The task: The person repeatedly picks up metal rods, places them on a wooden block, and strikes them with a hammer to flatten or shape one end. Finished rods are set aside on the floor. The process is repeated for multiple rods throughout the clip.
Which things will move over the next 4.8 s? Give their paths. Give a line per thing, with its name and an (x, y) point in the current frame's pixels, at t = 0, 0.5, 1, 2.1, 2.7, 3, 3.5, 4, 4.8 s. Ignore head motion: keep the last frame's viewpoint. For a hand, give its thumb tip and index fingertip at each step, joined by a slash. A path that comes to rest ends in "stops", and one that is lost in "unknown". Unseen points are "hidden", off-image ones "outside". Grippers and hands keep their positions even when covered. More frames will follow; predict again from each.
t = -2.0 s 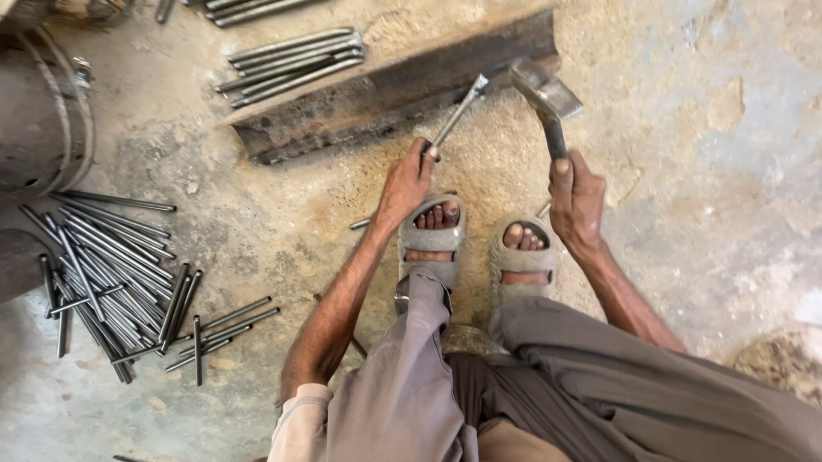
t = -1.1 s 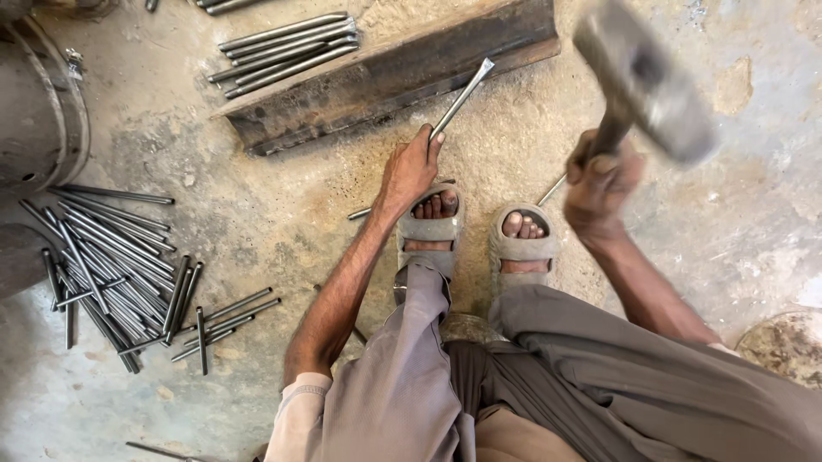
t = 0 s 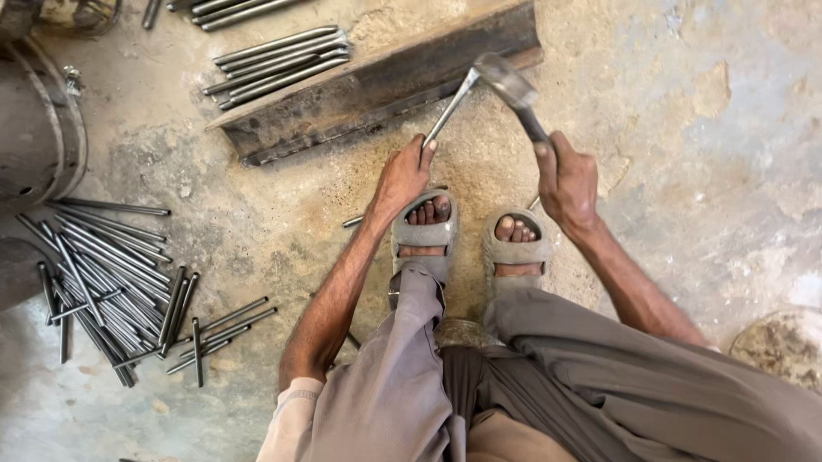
hammer with dark handle: (525, 115) (588, 129) (584, 135) stops
steel rod with flattened tip: (448, 110) (457, 110) (499, 131) outside outside outside outside hidden hidden
steel rod with flattened tip: hidden hidden hidden hidden hidden (374, 42) (449, 74) stops
small thin metal punch: (534, 203) (534, 203) (534, 203) (534, 203) (534, 203) (552, 185) (550, 175) (540, 158) (517, 41)
left hand: (430, 148)/(426, 152) (433, 154)/(438, 176) (452, 169)/(447, 199) outside (283, 37)/outside (352, 54)/(342, 45) (432, 77)/(444, 63) (418, 88)/(436, 70) (410, 91)/(435, 71)
right hand: (538, 138)/(536, 154) (586, 164)/(590, 173) (478, 168)/(472, 152) (665, 76)/(669, 65) (563, 192)/(578, 193) (546, 192)/(562, 196) (556, 181)/(563, 187) (545, 164)/(553, 173) (505, 42)/(516, 6)

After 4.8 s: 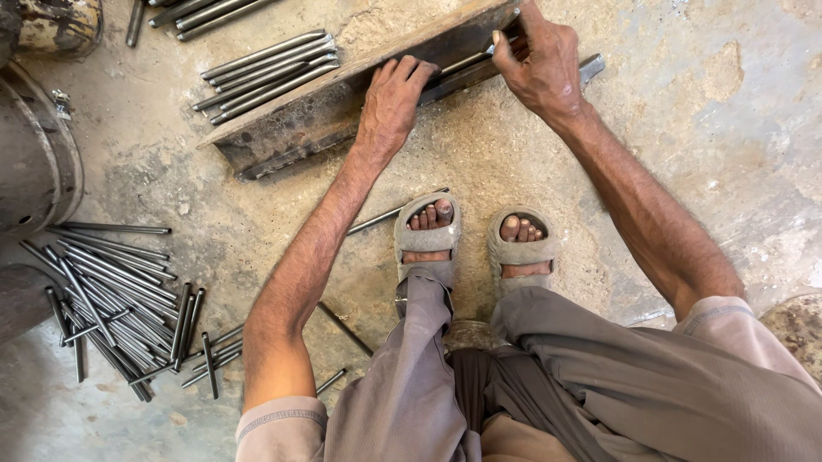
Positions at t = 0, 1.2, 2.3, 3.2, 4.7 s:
hammer with dark handle: (588, 77) (588, 77) (580, 94) (615, 100) (620, 103)
steel rod with flattened tip: (443, 72) (420, 82) stops
small thin metal punch: (511, 38) (477, 38) (484, 35) (495, 42) (478, 31)
left hand: (405, 89)/(429, 67) (475, 55)/(474, 34) (467, 48)/(482, 29) (476, 46)/(488, 27) (480, 44)/(475, 24)
right hand: (500, 32)/outside (612, 100)/(617, 102) (609, 140)/(607, 158) (613, 135)/(620, 142) (634, 146)/(622, 158)

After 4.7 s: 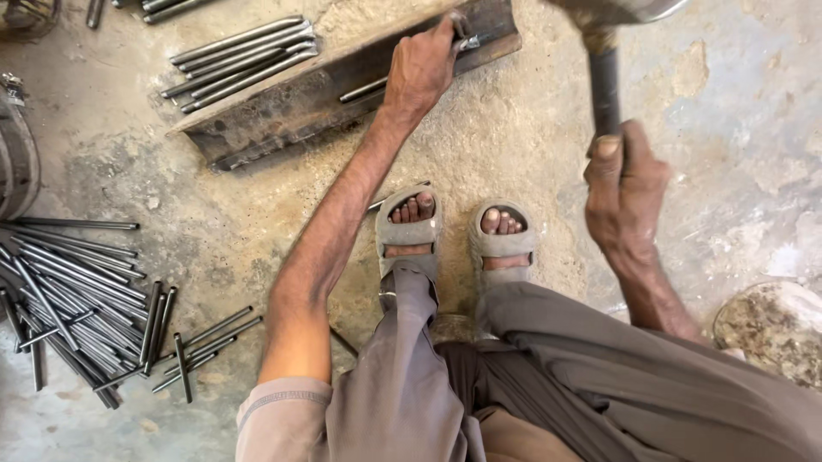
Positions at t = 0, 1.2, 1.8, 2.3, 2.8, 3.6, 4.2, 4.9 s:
hammer with dark handle: (604, 83) (545, 77) (655, 58) (621, 87) (550, 130) (512, 101) (536, 128) (542, 118)
steel rod with flattened tip: (401, 73) (404, 72) (407, 71) (411, 71) (412, 70) (433, 98) stops
small thin metal punch: (459, 26) (473, 32) (479, 59) (485, 82) (494, 109) stops
left hand: (460, 39)/(456, 19) (461, 40)/(466, 27) (463, 36)/(470, 15) (496, 85)/(485, 70) (399, 93)/(375, 66) (414, 128)/(412, 133) stops
right hand: (610, 140)/(598, 153) (569, 124)/(583, 145) (618, 107)/(615, 104) (616, 135)/(607, 161) (558, 171)/(551, 190) (531, 136)/(541, 148) (530, 144)/(538, 147) (542, 136)/(546, 147)

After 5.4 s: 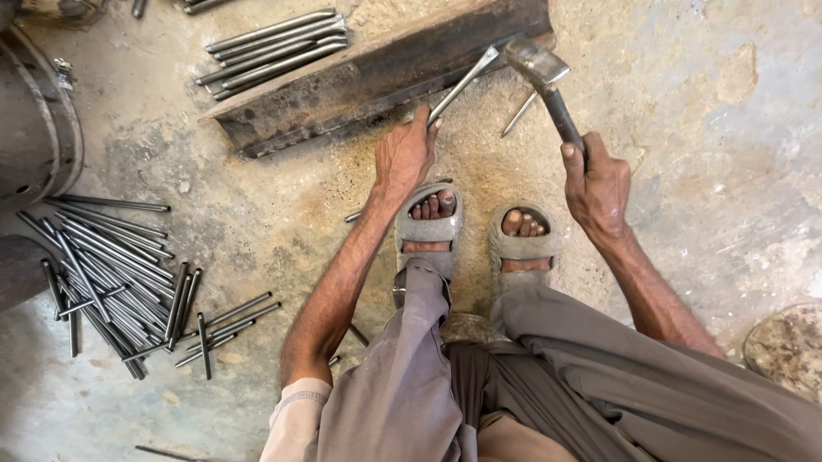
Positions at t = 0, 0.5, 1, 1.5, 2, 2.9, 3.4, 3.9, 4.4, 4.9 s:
hammer with dark handle: (557, 110) (585, 97) (593, 118) (581, 115) (568, 129) (561, 147) (579, 146) (575, 141) (567, 145) (567, 145)
steel rod with flattened tip: (460, 87) (462, 88) (465, 86) (463, 87) (488, 95) hidden hidden hidden hidden hidden
steel rod with flattened tip: hidden hidden hidden hidden hidden hidden hidden (275, 29) (448, 57) (441, 63)
left hand: (436, 125)/(425, 115) (436, 129)/(426, 115) (437, 127)/(427, 121) (447, 133)/(440, 128) (465, 144)/(474, 161) (384, 93)/(386, 93) (287, 43)/outside (267, 38)/(256, 14) (425, 70)/(454, 41) (428, 72)/(425, 58)
right hand: (570, 147)/(579, 160) (573, 134)/(579, 147) (585, 133)/(578, 125) (590, 151)/(592, 166) (541, 167)/(557, 147) (655, 28)/(659, 43) (569, 167)/(596, 155) (566, 165)/(586, 156) (551, 158)/(577, 147) (501, 122)/(524, 122)

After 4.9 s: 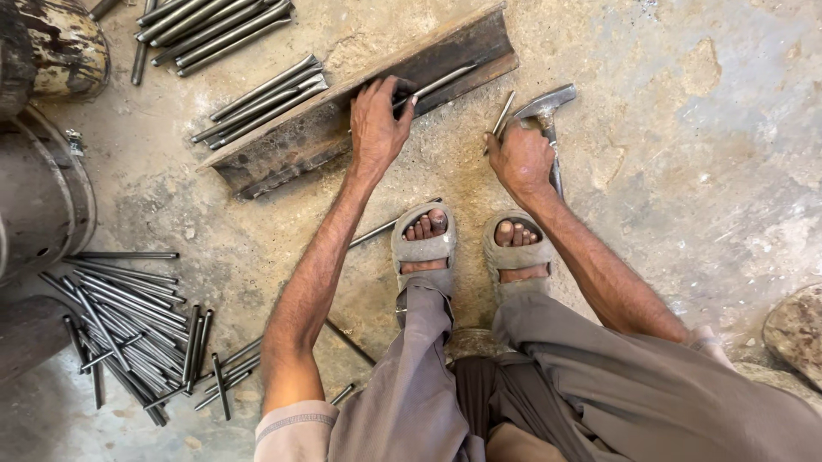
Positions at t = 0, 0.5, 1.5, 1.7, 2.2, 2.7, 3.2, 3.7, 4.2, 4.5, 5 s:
steel rod with flattened tip: (421, 91) (423, 92) (418, 101) (420, 102) (419, 103) (419, 102) (409, 109) (413, 105) stops
small thin metal punch: (500, 121) (513, 121) (492, 50) (492, 52) (479, 53) (477, 54) (469, 58) (460, 50) (454, 55) stops
left hand: (411, 101)/(406, 89) (410, 101)/(411, 87) (450, 81)/(447, 59) (447, 81)/(442, 59) (453, 82)/(444, 62) (452, 80)/(447, 57) (467, 73)/(452, 50) (467, 60)/(459, 31) (464, 70)/(452, 33) (462, 74)/(452, 36) (460, 72)/(450, 41)
right hand: (487, 139)/(510, 136) (505, 139)/(513, 143) (496, 49)/(494, 29) (496, 51)/(495, 29) (488, 60)/(487, 44) (490, 59)/(488, 33) (487, 63)/(482, 37) (522, 71)/(523, 60) (563, 193)/(587, 186) (568, 190)/(587, 184) (577, 183)/(596, 176)

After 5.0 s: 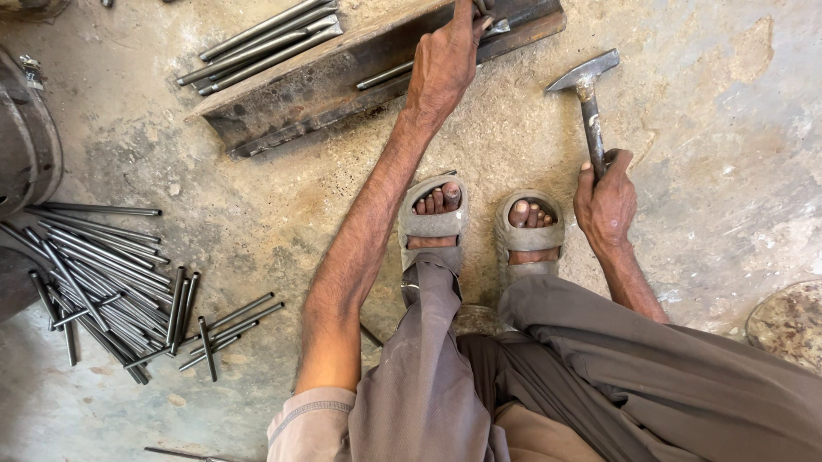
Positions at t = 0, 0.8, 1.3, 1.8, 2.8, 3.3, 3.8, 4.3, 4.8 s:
hammer with dark handle: (592, 126) (657, 5) (573, 34) (637, 13) (597, 26) outside (711, 5) (602, 93) (564, 101)
steel rod with flattened tip: (426, 59) (432, 56) (433, 51) (433, 59) (434, 52) (433, 52) (424, 52) (429, 57) (460, 72)
small thin metal punch: (482, 9) outside outside outside outside outside outside (478, 136) (478, 136)
left hand: (480, 26)/outside (480, 22)/outside (477, 19)/outside (479, 21)/outside (480, 22)/outside (479, 10)/outside (491, 14)/outside (429, 74)/(413, 46) (433, 100)/(428, 87)
right hand: (588, 161)/(609, 156) (658, 49)/(650, 83) (634, 57)/(636, 83) (643, 48)/(626, 91) (630, 66)/(630, 101) (652, 35)/(644, 83) (731, 60)/(673, 108) (614, 127)/(592, 162) (573, 135)/(561, 167)

